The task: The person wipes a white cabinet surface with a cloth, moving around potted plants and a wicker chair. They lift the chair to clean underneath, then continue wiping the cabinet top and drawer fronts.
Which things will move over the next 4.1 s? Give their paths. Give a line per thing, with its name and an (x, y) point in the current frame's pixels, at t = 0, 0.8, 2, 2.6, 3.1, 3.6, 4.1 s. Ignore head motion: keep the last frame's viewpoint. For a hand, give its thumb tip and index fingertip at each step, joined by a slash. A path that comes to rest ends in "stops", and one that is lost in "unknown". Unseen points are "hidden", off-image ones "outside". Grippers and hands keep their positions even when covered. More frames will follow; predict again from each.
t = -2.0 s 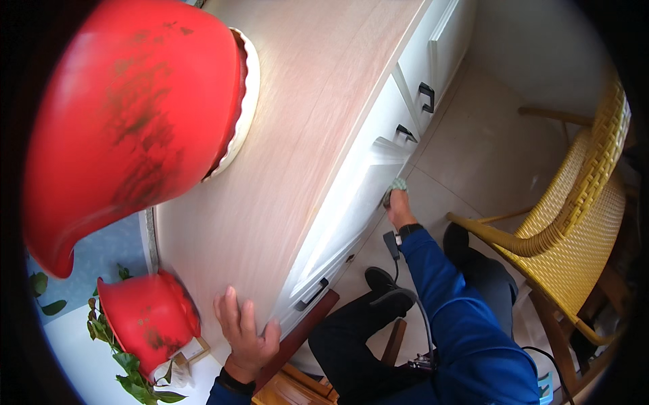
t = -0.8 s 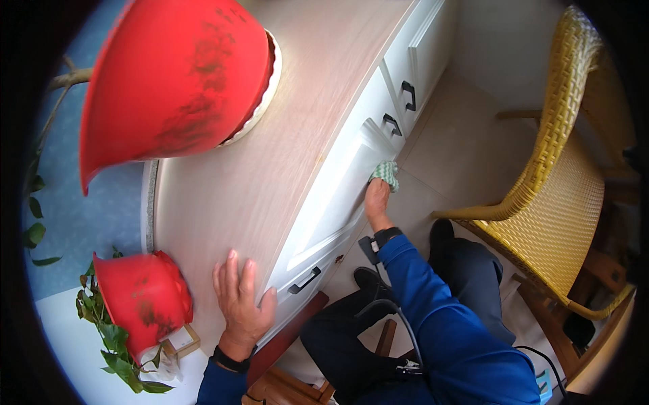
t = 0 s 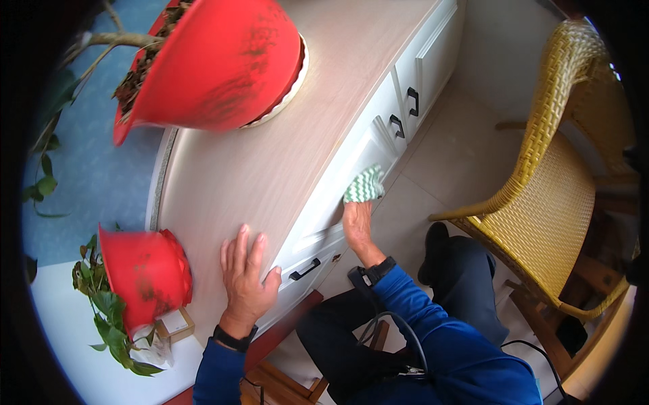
green and white cloth: (364, 186) (377, 193) (397, 172) (354, 230) (329, 234) (301, 238) (316, 246)
left hand: (272, 270)/(261, 236) (271, 272)/(261, 238) (264, 282)/(253, 248) (269, 275)/(259, 241) (274, 263)/(263, 227) (278, 261)/(262, 227) (270, 262)/(256, 230)
right hand: (348, 197)/(351, 185) (369, 191)/(365, 195) (392, 170)/(384, 170) (348, 228)/(342, 232) (318, 239)/(321, 246) (289, 257)/(298, 243) (310, 257)/(312, 246)

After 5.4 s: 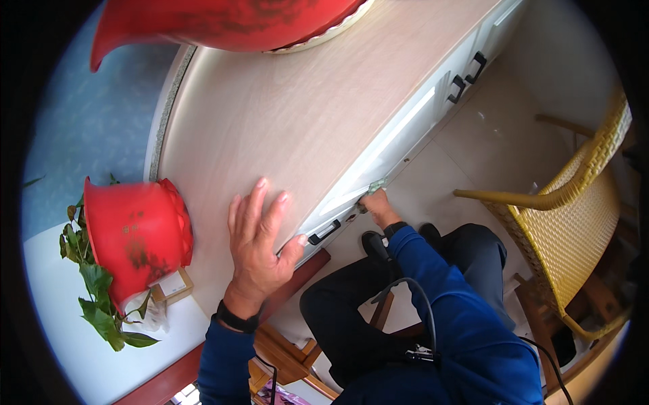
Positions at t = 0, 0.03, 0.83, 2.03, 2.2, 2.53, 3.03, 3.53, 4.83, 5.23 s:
green and white cloth: (372, 190) (372, 190) (385, 180) (364, 160) (404, 117) (319, 217) (348, 192) (381, 187) (340, 199) (317, 207)
left hand: (295, 238)/(283, 195) (295, 237)/(283, 194) (292, 240)/(281, 198) (300, 217)/(286, 181) (298, 211)/(287, 176) (295, 209)/(281, 174) (257, 258)/(238, 232) (254, 270)/(236, 240) (254, 252)/(229, 231) (287, 306)/(263, 300)
right hand: (359, 200)/(360, 188) (359, 199)/(360, 188) (380, 179)/(380, 174) (361, 165)/(370, 155) (391, 131)/(397, 122) (315, 229)/(320, 220) (350, 202)/(356, 192) (368, 184)/(370, 179) (330, 212)/(338, 209) (308, 209)/(321, 198)

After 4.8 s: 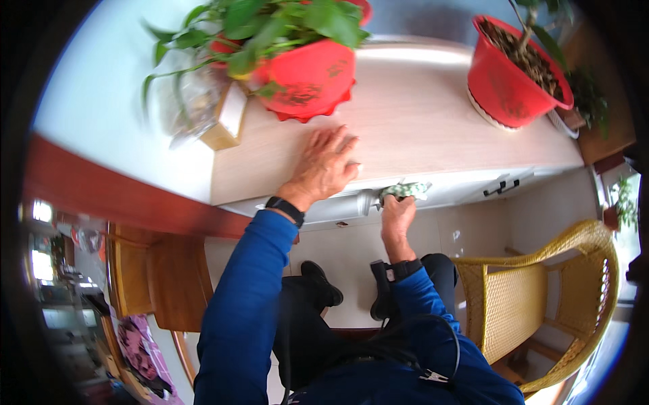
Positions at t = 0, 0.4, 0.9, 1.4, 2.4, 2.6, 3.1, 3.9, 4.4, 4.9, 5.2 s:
green and white cloth: (404, 191) (396, 181) (300, 184) (394, 166) (353, 291) (339, 283) (346, 276) (398, 174) (338, 180) (387, 173) (333, 188)
left hand: (355, 166)/(357, 138) (327, 228)/(320, 205) (313, 264)/(310, 250) (292, 273)/(296, 260) (334, 272)/(343, 262) (324, 277)/(332, 265) (328, 288)/(340, 267) (283, 281)/(279, 266) (274, 276)/(271, 265) (278, 274)/(275, 263) (281, 276)/(277, 265)
right hand: (390, 194)/(393, 197) (393, 178)/(402, 179) (305, 178)/(300, 177) (401, 164)/(392, 163) (332, 292)/(339, 275) (340, 281)/(342, 268) (355, 263)/(346, 258) (403, 174)/(397, 167) (343, 172)/(342, 168) (393, 165)/(389, 162) (336, 176)/(331, 174)

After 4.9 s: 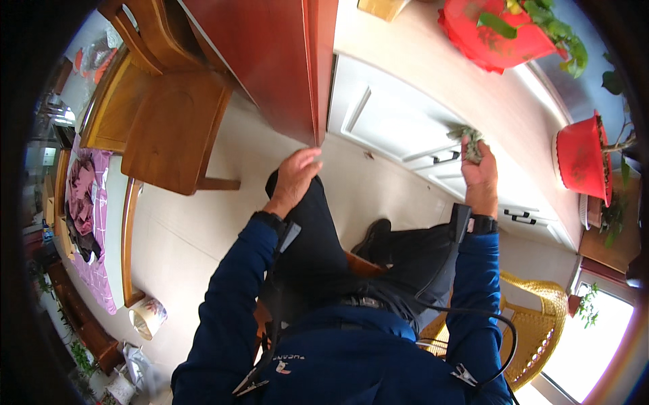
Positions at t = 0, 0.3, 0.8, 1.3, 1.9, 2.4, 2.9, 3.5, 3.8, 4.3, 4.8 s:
green and white cloth: (469, 142) (422, 120) (345, 94) (336, 100) (338, 88) (349, 105) (426, 162) (439, 141) (391, 109) (353, 96) (355, 113)
left hand: (319, 163)/(319, 151) (320, 166)/(319, 154) (319, 168)/(318, 155) (319, 167)/(318, 154) (320, 167)/(319, 155) (321, 163)/(320, 151) (342, 155)/(346, 151) (332, 146)/(335, 145) (324, 153)/(328, 151) (320, 155)/(324, 153) (339, 142)/(341, 134)
right hand: (479, 140)/(475, 135) (433, 113)/(427, 108) (352, 81)/(346, 82) (341, 84)/(338, 86) (340, 71)/(337, 78) (346, 101)/(346, 106) (424, 158)/(422, 157) (436, 131)/(441, 136) (388, 106)/(393, 108) (348, 94)/(355, 100) (351, 120)/(349, 113)

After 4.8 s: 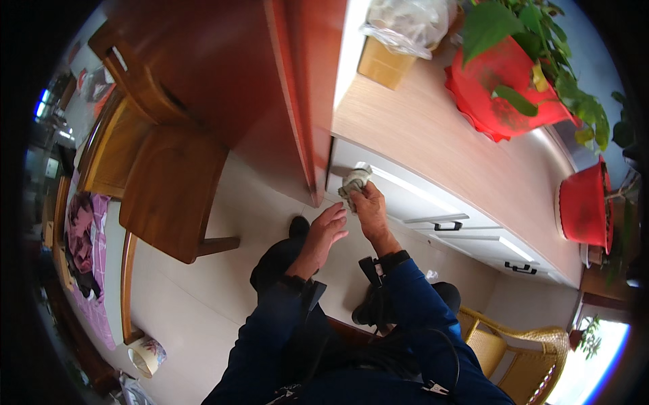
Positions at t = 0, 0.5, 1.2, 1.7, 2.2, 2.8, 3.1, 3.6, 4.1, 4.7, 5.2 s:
green and white cloth: (355, 183) (342, 195) (410, 227) (400, 226) hidden hidden hidden (374, 202) (437, 220) (421, 225) (436, 225)
left hand: (339, 218)/(341, 205) (296, 237)/(290, 221) (293, 270)/(295, 255) (288, 268)/(287, 254) (288, 273)/(287, 258) (291, 274)/(290, 260) (292, 272)/(290, 256) (291, 266)/(287, 253) (289, 262)/(285, 250) (290, 259)/(286, 248) (300, 262)/(296, 252)
right hand: (351, 191)/(349, 183) (343, 195)/(339, 192) (418, 226)/(419, 222) (408, 222)/(410, 224) (396, 225)/(397, 224) (368, 223)/(368, 220) (335, 199)/(333, 195) (379, 197)/(376, 194) (442, 216)/(442, 215) (426, 223)/(425, 223) (447, 230)/(443, 221)

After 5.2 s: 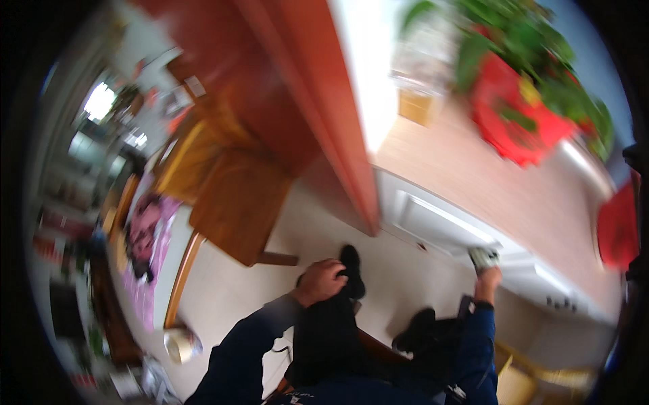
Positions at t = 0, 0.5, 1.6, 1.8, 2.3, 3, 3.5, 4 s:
green and white cloth: (483, 258) (475, 257) (471, 238) (452, 225) (398, 186) (425, 178) (418, 154) (412, 155)
right hand: (493, 264)/(490, 255) (480, 256)/(476, 253) (466, 230)/(469, 224) (444, 215)/(448, 209) (390, 182)/(392, 178) (412, 185)/(409, 177) (415, 164)/(435, 142) (387, 177)/(395, 147)

